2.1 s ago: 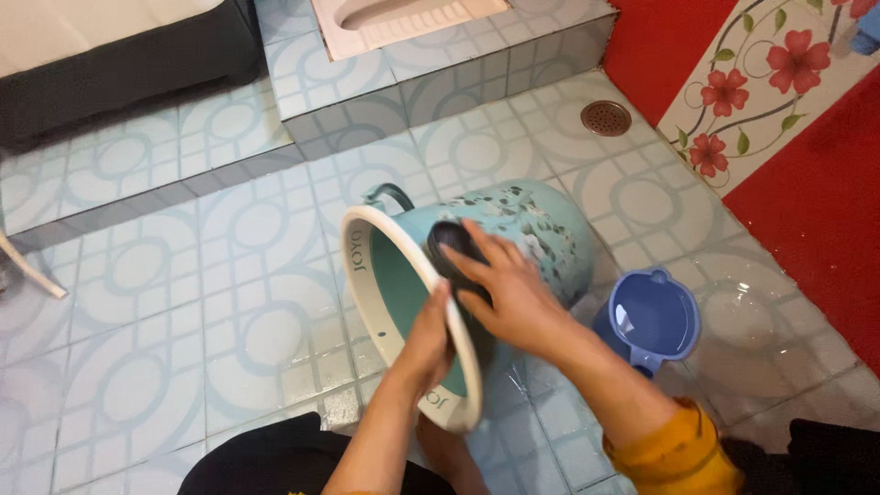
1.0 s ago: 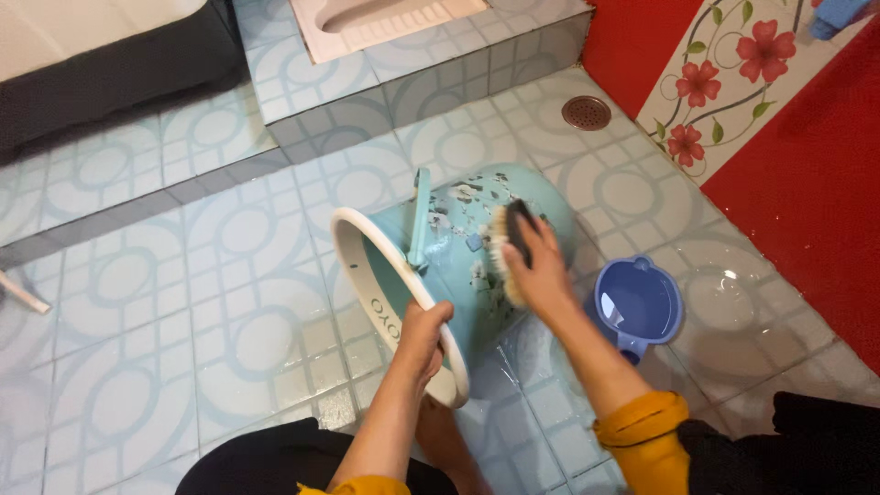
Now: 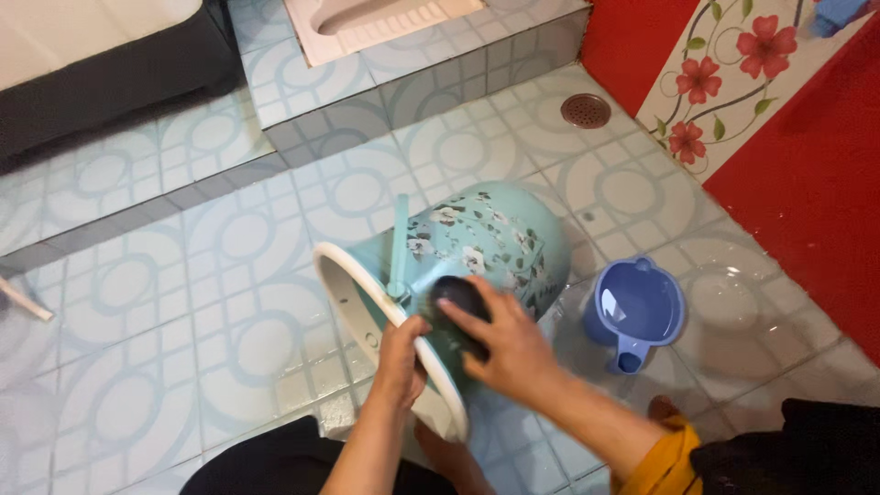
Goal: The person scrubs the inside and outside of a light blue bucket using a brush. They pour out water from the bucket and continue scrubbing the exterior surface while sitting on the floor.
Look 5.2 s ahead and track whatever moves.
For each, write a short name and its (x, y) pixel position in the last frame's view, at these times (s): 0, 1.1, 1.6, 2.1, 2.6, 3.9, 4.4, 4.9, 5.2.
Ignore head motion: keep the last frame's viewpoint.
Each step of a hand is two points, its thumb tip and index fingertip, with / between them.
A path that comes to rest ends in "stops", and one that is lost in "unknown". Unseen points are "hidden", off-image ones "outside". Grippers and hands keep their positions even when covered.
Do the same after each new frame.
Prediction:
light blue floral bucket: (443, 292) (449, 301) (442, 305) (450, 308) (465, 318) (490, 295) (475, 308) (482, 300) (483, 275)
black scrub brush: (459, 316) (560, 219) (533, 217) (517, 218) (420, 270) (439, 280) (418, 226) (434, 228) (479, 228)
left hand: (428, 324)/(430, 313) (443, 362)/(442, 338) (443, 373)/(442, 355) (451, 381)/(452, 362) (407, 319)/(420, 299) (410, 330)/(411, 293) (344, 297)/(268, 277) (359, 271)/(385, 278) (407, 291)/(391, 276)
right hand: (469, 358)/(445, 306) (536, 245)/(542, 188) (521, 251)/(522, 202) (503, 247)/(504, 193) (437, 305)/(400, 265) (449, 320)/(430, 264) (417, 259)/(410, 204) (433, 254)/(438, 203) (465, 248)/(490, 206)

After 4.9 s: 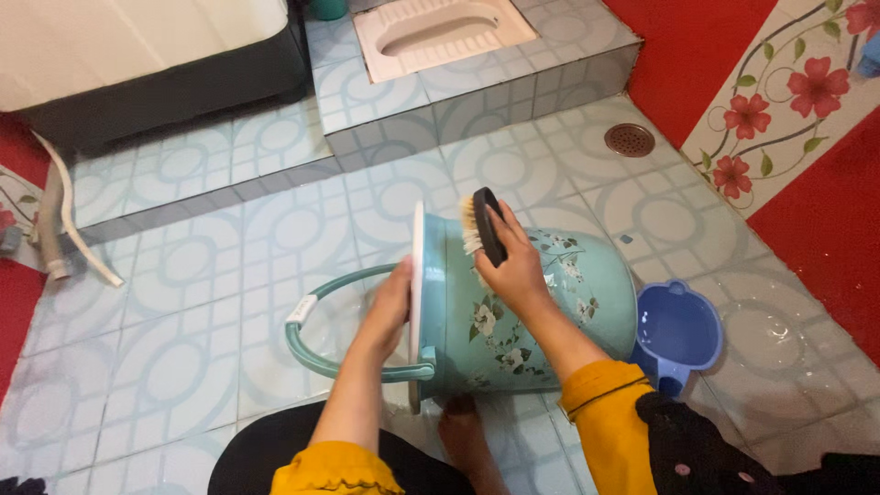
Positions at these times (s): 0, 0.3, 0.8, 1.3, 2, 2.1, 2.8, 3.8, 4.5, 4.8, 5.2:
light blue floral bucket: (520, 305) (523, 282) (521, 275) (505, 274) (501, 290) (499, 286) (489, 288) (511, 276) (519, 285) (515, 290) (520, 281)
black scrub brush: (484, 230) (525, 235) (497, 289) (477, 252) (502, 282) (546, 261) (554, 232) (602, 210) (572, 230) (544, 243) (576, 249)
left hand: (408, 262)/(429, 273) (449, 287)/(435, 272) (459, 270)/(456, 261) (447, 266)/(454, 258) (492, 352)/(494, 343) (490, 356)/(492, 345) (495, 359)/(494, 347) (549, 371)/(541, 358) (520, 333)/(523, 314) (517, 326)/(522, 307) (510, 349)/(514, 334)
right hand: (480, 254)/(491, 206) (510, 252)/(539, 216) (490, 326)/(494, 266) (477, 293)/(470, 236) (515, 314)/(518, 254) (545, 296)/(543, 237) (536, 264)/(559, 210) (590, 242)/(599, 188) (555, 249)/(570, 209) (530, 265)/(540, 226) (557, 266)/(573, 229)

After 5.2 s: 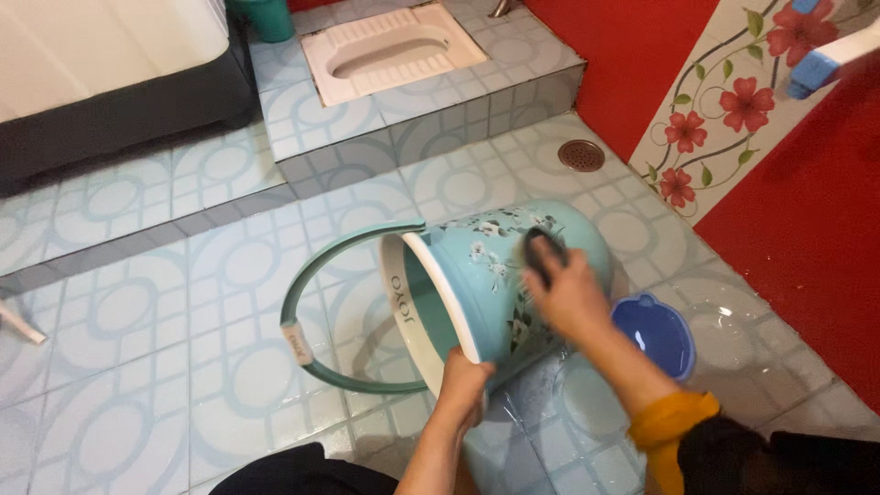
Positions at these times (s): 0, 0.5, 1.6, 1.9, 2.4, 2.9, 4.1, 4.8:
light blue floral bucket: (492, 296) (505, 310) (494, 315) (491, 312) (494, 324) (488, 308) (485, 315) (496, 305)
black scrub brush: (543, 260) (459, 260) (498, 308) (460, 248) (574, 246) (574, 256) (572, 238) (540, 238)
left hand: (490, 366)/(492, 350) (490, 378)/(488, 364) (458, 306)/(458, 287) (463, 349)/(464, 323) (464, 380)/(465, 375) (466, 385)/(465, 379) (446, 271)/(386, 255) (443, 296)/(433, 261)
right hand: (527, 278)/(538, 241) (448, 283)/(452, 239) (491, 333)/(487, 283) (454, 274)/(453, 228) (548, 250)/(566, 225) (554, 270)/(572, 233) (549, 249)/(570, 216) (522, 253)/(537, 217)

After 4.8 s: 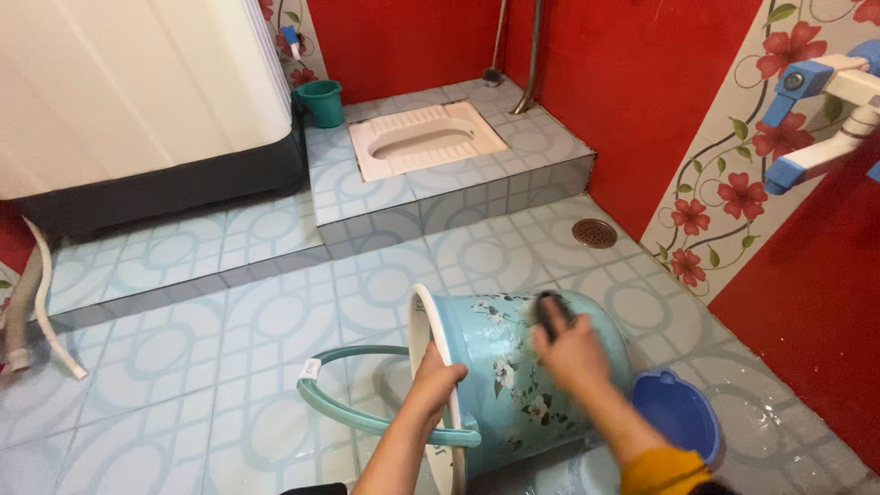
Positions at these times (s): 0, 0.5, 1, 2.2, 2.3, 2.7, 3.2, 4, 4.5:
black scrub brush: (553, 322) (492, 354) (467, 334) (550, 329) (499, 346) (615, 313) (547, 322) (577, 322) (516, 331)
left hand: (461, 373)/(453, 338) (447, 335)/(458, 337) (439, 333)/(461, 338) (452, 342)/(454, 344) (452, 344)/(455, 344) (458, 376)/(462, 370) (447, 414)/(450, 401) (463, 395)/(466, 381) (464, 417)/(476, 396)
right hand: (536, 335)/(550, 302) (478, 373)/(486, 331) (463, 352)/(472, 312) (531, 338)/(553, 310) (480, 364)/(497, 325) (586, 309)/(610, 289) (528, 329)/(563, 314) (561, 322)/(599, 321) (500, 343)/(512, 308)

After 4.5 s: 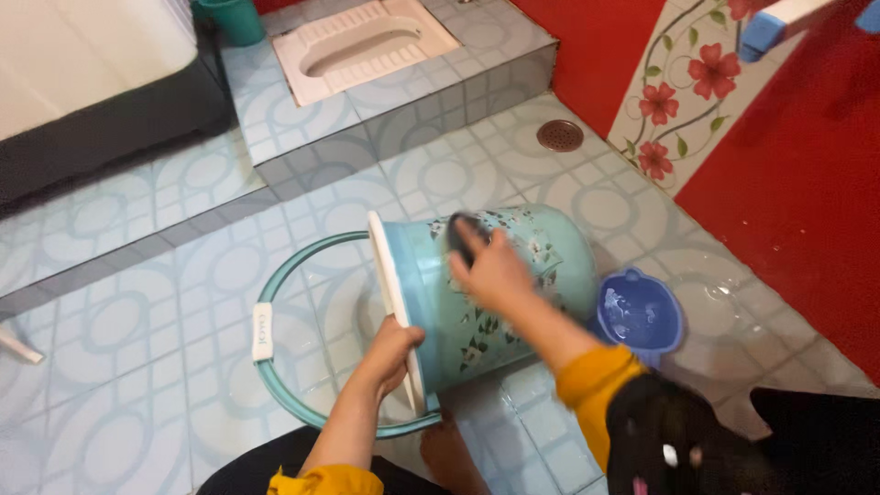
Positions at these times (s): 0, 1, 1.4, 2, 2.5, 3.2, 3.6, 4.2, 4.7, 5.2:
light blue floral bucket: (478, 300) (402, 310) (390, 312) (399, 311) (417, 290) (461, 320) (448, 324) (457, 324) (455, 320) (465, 322)
black scrub brush: (467, 245) (523, 287) (523, 328) (505, 353) (512, 328) (551, 272) (533, 262) (550, 237) (569, 243) (554, 232)
left hand: (422, 337)/(435, 315) (336, 255)/(301, 255) (331, 232)/(309, 240) (351, 225)/(333, 231) (344, 228)/(329, 242) (417, 361)/(420, 347) (422, 389)/(425, 376) (426, 384)/(427, 361) (432, 383)/(432, 361) (438, 380)/(437, 364)
right hand: (451, 260)/(463, 221) (518, 308)/(513, 266) (508, 354)/(507, 301) (498, 392)/(485, 330) (501, 361)/(500, 304) (530, 293)/(549, 245) (520, 287)/(529, 237) (530, 255)/(545, 209) (549, 259)/(565, 213) (531, 248)/(544, 205)

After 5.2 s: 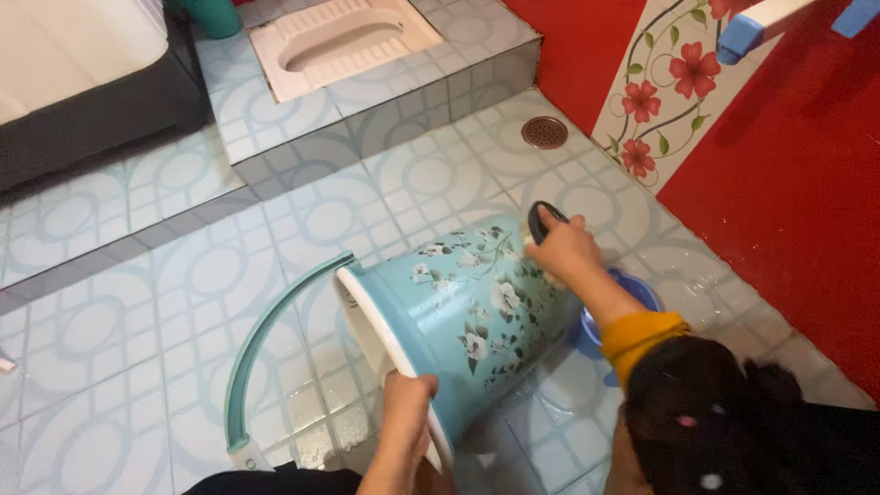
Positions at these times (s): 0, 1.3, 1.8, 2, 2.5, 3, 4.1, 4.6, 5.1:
light blue floral bucket: (457, 323) (453, 320) (457, 316) (455, 315) (443, 314) (440, 310) (456, 295) (461, 294) (465, 297)
black scrub brush: (546, 231) (479, 292) (471, 295) (546, 229) (524, 276) (509, 273) (442, 282) (400, 245) (427, 281)
left hand: (430, 383)/(429, 367) (445, 386)/(446, 380) (454, 393)/(456, 393) (459, 391)/(453, 377) (436, 374)/(439, 366) (447, 377)/(449, 371) (459, 367)/(462, 361) (445, 360)/(425, 327) (467, 371)/(461, 356)
right hand: (523, 248)/(536, 203) (471, 317)/(470, 274) (465, 313)/(466, 276) (522, 221)/(536, 199) (514, 286)/(516, 260) (496, 289)/(504, 254) (438, 313)/(430, 266) (397, 269)/(388, 237) (429, 308)/(418, 272)

